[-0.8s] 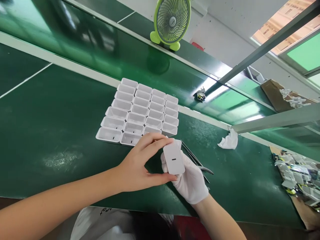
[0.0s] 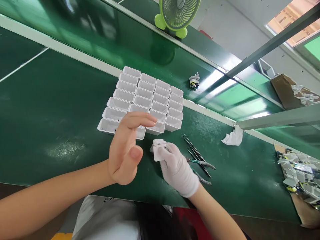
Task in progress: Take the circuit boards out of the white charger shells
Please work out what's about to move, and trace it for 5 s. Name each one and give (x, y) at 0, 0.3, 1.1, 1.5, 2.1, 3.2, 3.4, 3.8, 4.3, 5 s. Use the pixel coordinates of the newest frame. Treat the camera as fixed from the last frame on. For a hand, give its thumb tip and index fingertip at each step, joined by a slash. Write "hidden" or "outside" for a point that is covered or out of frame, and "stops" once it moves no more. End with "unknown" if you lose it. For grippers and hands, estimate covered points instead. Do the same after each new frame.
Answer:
white charger with plug cap: (159, 149) (176, 155) (170, 154) (172, 167) (171, 163) (175, 164) (178, 170) (179, 174) (180, 172) (181, 164)
black tweezers: (194, 150) (194, 150) (194, 150) (194, 150) (206, 146) (234, 168) (240, 171) (250, 184) (247, 189) (258, 159)
silver tweezers: (198, 163) (194, 158) (190, 153) (190, 140) (197, 143) stops
left hand: (139, 147)/(155, 126) (177, 177)/(172, 127) (169, 166)/(173, 147) (168, 181)/(174, 159) (168, 175)/(175, 154) (170, 177)/(180, 155) (172, 184)/(184, 160) (172, 188)/(187, 165) (174, 183)/(189, 164) (174, 175)/(186, 156)
right hand: (170, 158)/(162, 155) (178, 159)/(188, 154) (193, 153)/(195, 155) (196, 154)/(195, 156) (208, 136)/(208, 140) (214, 170)/(219, 168) (216, 169)/(222, 172) (214, 179)/(225, 188) (203, 178)/(210, 189) (219, 150)/(219, 157)

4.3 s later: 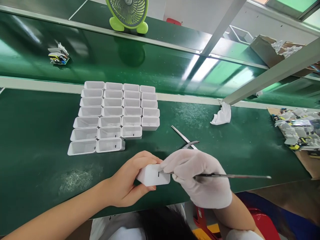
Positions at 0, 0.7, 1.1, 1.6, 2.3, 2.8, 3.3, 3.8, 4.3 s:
white charger with plug cap: (155, 175) (152, 167) (142, 165) (144, 155) (151, 154) (152, 157) (154, 160) (155, 163) (153, 156)
black tweezers: (215, 175) (224, 139) (173, 130) (163, 133) stops
left hand: (154, 187)/(160, 164) (148, 180)/(154, 158) (138, 180)/(141, 153) (141, 162)/(144, 148) (156, 164)/(154, 155) (97, 147)/(95, 131) (101, 150)/(104, 137) (156, 188)/(144, 143) (155, 182)/(147, 140)
right hand: (173, 176)/(178, 187) (189, 140)/(189, 148) (175, 130)/(178, 129) (152, 166)/(153, 152) (154, 168)/(158, 158) unknown

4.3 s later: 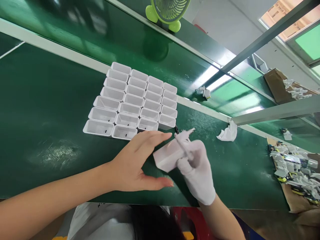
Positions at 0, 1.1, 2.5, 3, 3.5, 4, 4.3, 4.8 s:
white charger with plug cap: (170, 155) (169, 164) (167, 151) (165, 155) (161, 157) (161, 153) (161, 154) (164, 150)
black tweezers: (177, 130) (177, 130) (177, 130) (175, 130) (178, 140) stops
circuit board with white plug cap: (203, 93) (203, 93) (203, 93) (203, 93) (203, 93) (105, 40) (190, 80) (200, 113)
left hand: (171, 180)/(177, 137) (165, 218)/(174, 151) (161, 192)/(165, 143) (163, 191)/(165, 142) (167, 189)/(166, 153) (167, 180)/(164, 147) (168, 172)/(165, 146) (162, 172)/(164, 143)
right hand: (179, 153)/(175, 148) (172, 167)/(180, 157) (199, 140)/(197, 136) (180, 136)/(177, 130) (117, 48)/(127, 27) (114, 52)/(121, 51) (187, 85)/(192, 71) (197, 133)/(194, 125)

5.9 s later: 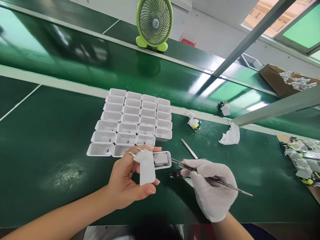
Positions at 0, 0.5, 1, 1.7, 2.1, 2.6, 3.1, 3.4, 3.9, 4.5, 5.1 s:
white charger with plug cap: (156, 161) (158, 165) (155, 161) (155, 160) (156, 162) (157, 164) (158, 168) (155, 173) (157, 168) (198, 91) (156, 87)
black tweezers: (210, 176) (201, 175) (214, 194) (206, 201) (204, 200) (206, 202) (205, 200) (241, 179) (177, 145) stops
circuit board with white plug cap: (225, 108) (225, 108) (225, 108) (225, 108) (225, 108) (225, 108) (225, 108) (225, 108) (225, 108) (225, 108) (122, 78)
left hand: (155, 193)/(154, 153) (158, 203)/(156, 156) (163, 191)/(155, 150) (164, 191)/(154, 150) (167, 197)/(158, 152) (168, 203)/(158, 154) (160, 212)/(156, 154) (153, 235)/(156, 159) (141, 198)/(156, 155) (118, 118)/(120, 117) (131, 73)/(127, 73)
right hand: (190, 170)/(199, 175) (183, 170)/(192, 173) (189, 180)/(190, 184) (182, 183)/(185, 184) (181, 182)/(184, 180) (183, 184)/(188, 185) (185, 192)/(189, 192) (214, 168)/(224, 168) (158, 182)/(161, 151) (195, 102)/(198, 100) (198, 126)/(196, 119)

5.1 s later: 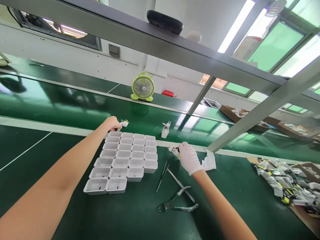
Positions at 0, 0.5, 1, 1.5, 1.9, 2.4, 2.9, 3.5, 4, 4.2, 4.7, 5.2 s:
circuit board with white plug cap: (176, 151) (175, 158) (186, 164) (184, 172) (186, 173) (182, 173) (169, 186) (162, 190) (160, 190) (160, 189) (159, 190) (156, 202)
circuit board with white plug cap: (122, 124) (164, 129) (160, 144) stops
white charger shell: (150, 166) (150, 166) (153, 168) (158, 201) (150, 225) (159, 213) (154, 196) (152, 204) (152, 204) (152, 203) (152, 203) (155, 213)
left hand: (128, 121)/(126, 120) (163, 127)/(160, 125) (150, 170)/(150, 174) (145, 203)/(152, 199) outside/(157, 216) (158, 226)/(170, 203) (158, 214)/(159, 184) (154, 217)/(159, 184) (154, 217)/(159, 183) (154, 215)/(158, 182) (155, 214)/(160, 182) outside/(162, 186)
right hand: (181, 156)/(179, 150) (170, 161)/(174, 159) (184, 166)/(185, 167) (193, 166)/(183, 156) (195, 170)/(186, 158) (194, 174)/(184, 159) (177, 206)/(175, 178) (171, 230)/(177, 188) (168, 228)/(173, 187) (168, 223)/(172, 187) (169, 226)/(172, 188) (165, 226)/(162, 192)

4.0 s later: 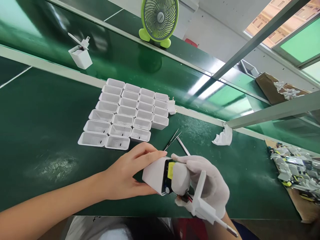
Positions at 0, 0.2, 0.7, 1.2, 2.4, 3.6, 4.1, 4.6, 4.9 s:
circuit board with white plug cap: (178, 178) (177, 176) (177, 177) (170, 194) (167, 169) (162, 172) (177, 165) (174, 164) (156, 163)
white charger shell: (156, 175) (156, 175) (157, 176) (160, 187) (157, 166) (154, 165) (165, 164) (166, 160) (151, 164)
left hand: (156, 184)/(168, 155) (157, 183)/(168, 154) (158, 183)/(170, 155) (155, 212)/(172, 158) (159, 175)/(162, 156) (152, 176)/(159, 157) (106, 167)/(128, 132) (105, 173)/(123, 142) (124, 179)/(129, 141)
right hand: (173, 202)/(189, 165) (173, 196)/(188, 165) (175, 199)/(189, 167) (169, 198)/(175, 171) (157, 165)/(159, 153) (158, 168)/(152, 164) (160, 170)/(156, 173) (159, 167)/(150, 163) (158, 170)/(159, 163)

